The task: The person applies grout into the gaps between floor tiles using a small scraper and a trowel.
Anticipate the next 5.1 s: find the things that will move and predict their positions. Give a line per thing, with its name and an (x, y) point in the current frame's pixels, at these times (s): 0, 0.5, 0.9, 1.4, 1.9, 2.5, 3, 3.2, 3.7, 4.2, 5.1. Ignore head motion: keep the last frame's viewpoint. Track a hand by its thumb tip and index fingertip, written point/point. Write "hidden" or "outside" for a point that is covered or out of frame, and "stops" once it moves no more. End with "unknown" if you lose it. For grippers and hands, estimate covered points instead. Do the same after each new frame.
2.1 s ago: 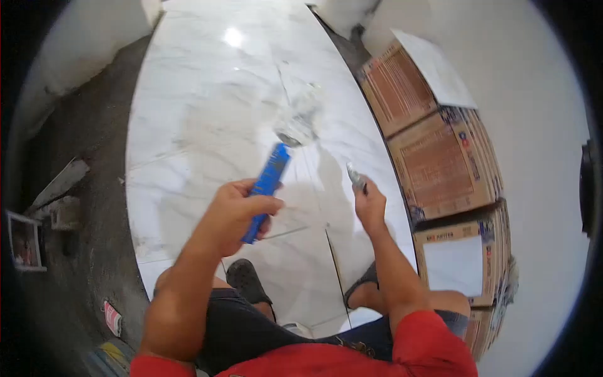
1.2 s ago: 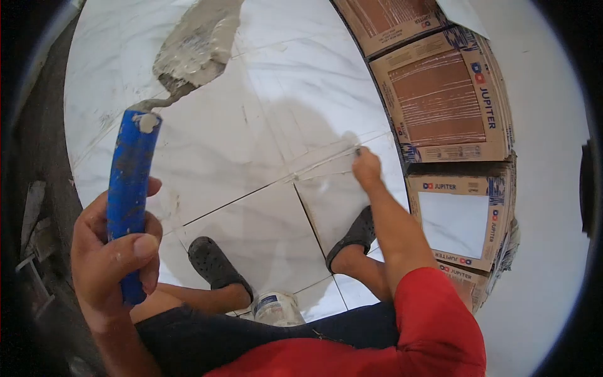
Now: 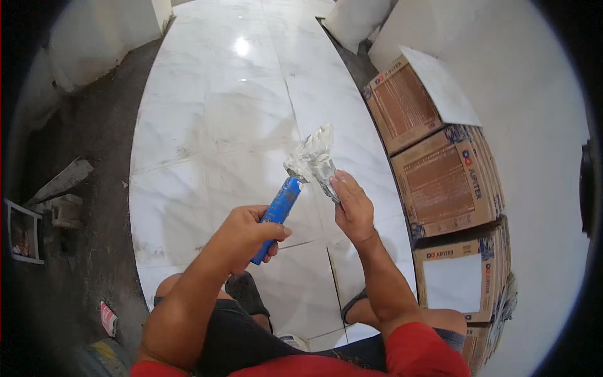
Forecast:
blue-handled trowel: (293, 184) (300, 170) (304, 170) (295, 169) (296, 164) (286, 168) (299, 173) (305, 171) (297, 167) (300, 166) (290, 169)
small grout scraper: (326, 177) (391, 223) (375, 234) (372, 234) (387, 227) (341, 215) (333, 168) (343, 191) (413, 228) (372, 208) (311, 241)
left hand: (289, 232)/(287, 221) (296, 212)/(288, 202) (300, 214)/(289, 204) (292, 215)/(278, 203) (296, 206)/(281, 197) (283, 215)/(279, 205) (295, 215)/(293, 209) (300, 216)/(297, 210) (302, 202)/(284, 196) (303, 201)/(284, 196) (285, 210)/(279, 202)
right hand: (345, 195)/(334, 178) (391, 223)/(393, 222) (373, 237)/(375, 237) (364, 234)/(367, 236) (386, 229)/(388, 228) (342, 221)/(341, 217) (345, 187)/(342, 168) (352, 204)/(350, 189) (407, 231)/(408, 233) (372, 212)/(372, 209) (312, 244)/(315, 237)

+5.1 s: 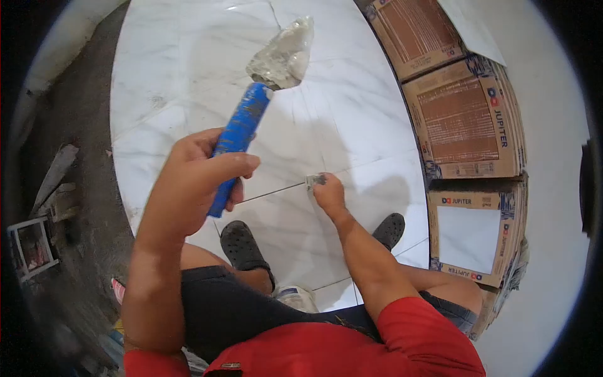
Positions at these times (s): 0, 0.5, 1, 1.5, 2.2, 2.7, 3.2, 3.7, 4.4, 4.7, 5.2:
blue-handled trowel: (260, 91) (237, 105) (206, 111) (220, 104) (242, 98) (263, 139) (238, 112) (197, 108) (147, 147) (149, 169) (196, 254)
small grout scraper: (316, 181) (364, 71) (400, 110) (452, 89) (370, 110) (269, 103) (239, 86) hidden hidden hidden (186, 230)
small white plastic tub: (295, 300) hidden hidden hidden hidden hidden hidden (297, 307) (324, 321) stops
left hand: (253, 156)/(252, 142) (237, 189)/(236, 173) (210, 187)/(211, 167) (223, 175)/(220, 166) (248, 170)/(241, 159) (266, 209)/(259, 200) (243, 181)/(239, 170) (210, 149)/(189, 141) (178, 184)/(146, 175) (191, 230)/(157, 204) (226, 304)/(218, 292)
right hand: (318, 184)/(320, 175) (367, 88)/(377, 67) (404, 123)/(407, 107) (467, 106)/(462, 89) (382, 120)/(385, 99) (304, 132)/(277, 96) (301, 238)/(295, 236) (284, 329)/(281, 328) (292, 261)/(283, 260) (282, 152)/(269, 142) (310, 139)/(305, 127)

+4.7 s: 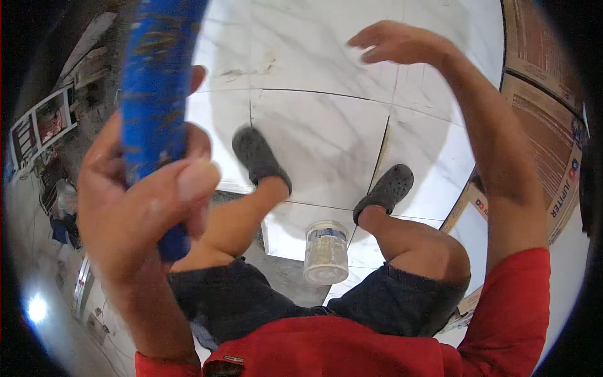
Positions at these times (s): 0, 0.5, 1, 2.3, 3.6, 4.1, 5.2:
blue-handled trowel: (165, 38) (216, 154) (207, 194) (238, 165) (130, 159) (129, 158) (121, 160)
small grout scraper: hidden (211, 123) (197, 163) (274, 120) (350, 103) (368, 99) (328, 107)
left hand: (209, 158)/(173, 87) (232, 220)/(229, 201) (227, 244)/(228, 215) (236, 202)/(229, 179) (163, 210)/(160, 193) (161, 208)/(158, 191) (150, 204)/(149, 189)
right hand: (367, 62)/(354, 43) (417, 72)/(416, 54) (234, 182)/(196, 172) (281, 118)/(282, 109) (345, 114)/(345, 108) (367, 103)/(371, 93) (326, 116)/(327, 111)

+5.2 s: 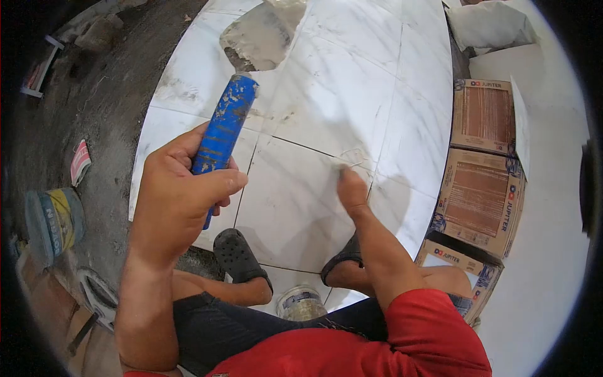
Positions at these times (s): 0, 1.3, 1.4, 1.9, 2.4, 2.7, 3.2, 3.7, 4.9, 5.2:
blue-handled trowel: (243, 85) (243, 93) (246, 91) (239, 91) (227, 93) (236, 92) (252, 107) (283, 138) (270, 103) (266, 107)
small grout scraper: (342, 169) (323, 159) (325, 162) (324, 145) (358, 160) (314, 147) (349, 90) (345, 66) (334, 154) (290, 133)
left hand: (248, 175)/(234, 158) (250, 187)/(237, 171) (253, 185)/(240, 170) (244, 181)/(235, 165) (234, 186)/(227, 169) (244, 183)/(235, 169) (249, 191)/(244, 152) (280, 220)/(272, 204) (271, 181)/(262, 153) (272, 187)/(261, 172)
right hand: (338, 176)/(340, 172) (326, 161)/(328, 159) (330, 163)/(333, 161) (323, 147)/(330, 148) (357, 166)/(362, 161) (312, 155)/(316, 149) (350, 104)/(354, 85) (359, 85)/(356, 63) (329, 159)/(334, 157) (288, 142)/(293, 139)

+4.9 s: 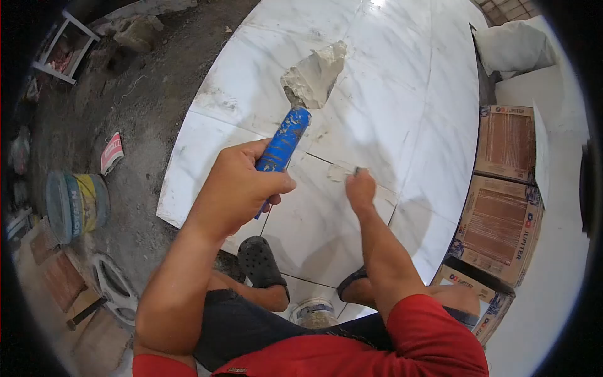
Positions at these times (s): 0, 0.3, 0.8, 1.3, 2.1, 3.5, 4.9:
small grout scraper: (357, 172) (317, 148) (381, 171) (302, 172) (321, 160) (384, 195) (288, 146)
left hand: (294, 181)/(289, 159) (295, 187)/(287, 175) stops
right hand: (352, 176)/(357, 174) (314, 157)/(319, 154) (376, 176)/(379, 172) (309, 180)/(309, 177) (328, 174)/(327, 167) (391, 204)/(385, 199) (285, 152)/(290, 152)

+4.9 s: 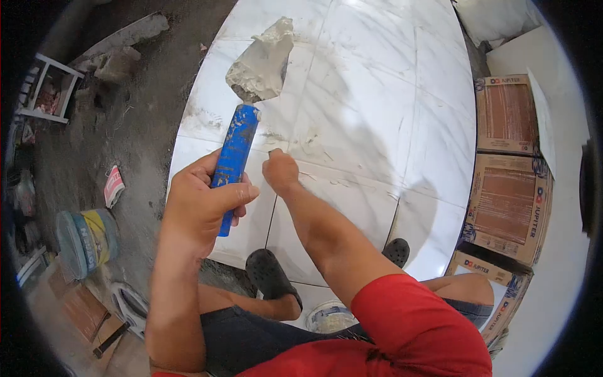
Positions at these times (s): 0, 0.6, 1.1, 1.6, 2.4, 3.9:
blue-handled trowel: (247, 112) (235, 121) (247, 175) (336, 239) (338, 229) (327, 226)
small grout scraper: (273, 153) (360, 153) (492, 172) (464, 196) (401, 206) (395, 198)
left hand: (257, 187)/(248, 176) (241, 200)/(239, 188) (259, 261)/(255, 227) (334, 313)/(316, 270) (346, 306)/(326, 265) (341, 315)/(315, 262)
right hand: (272, 160)/(277, 159) (369, 159)/(362, 156) (501, 177)/(491, 168) (468, 205)/(465, 196) (411, 213)/(411, 208) (400, 212)/(398, 206)

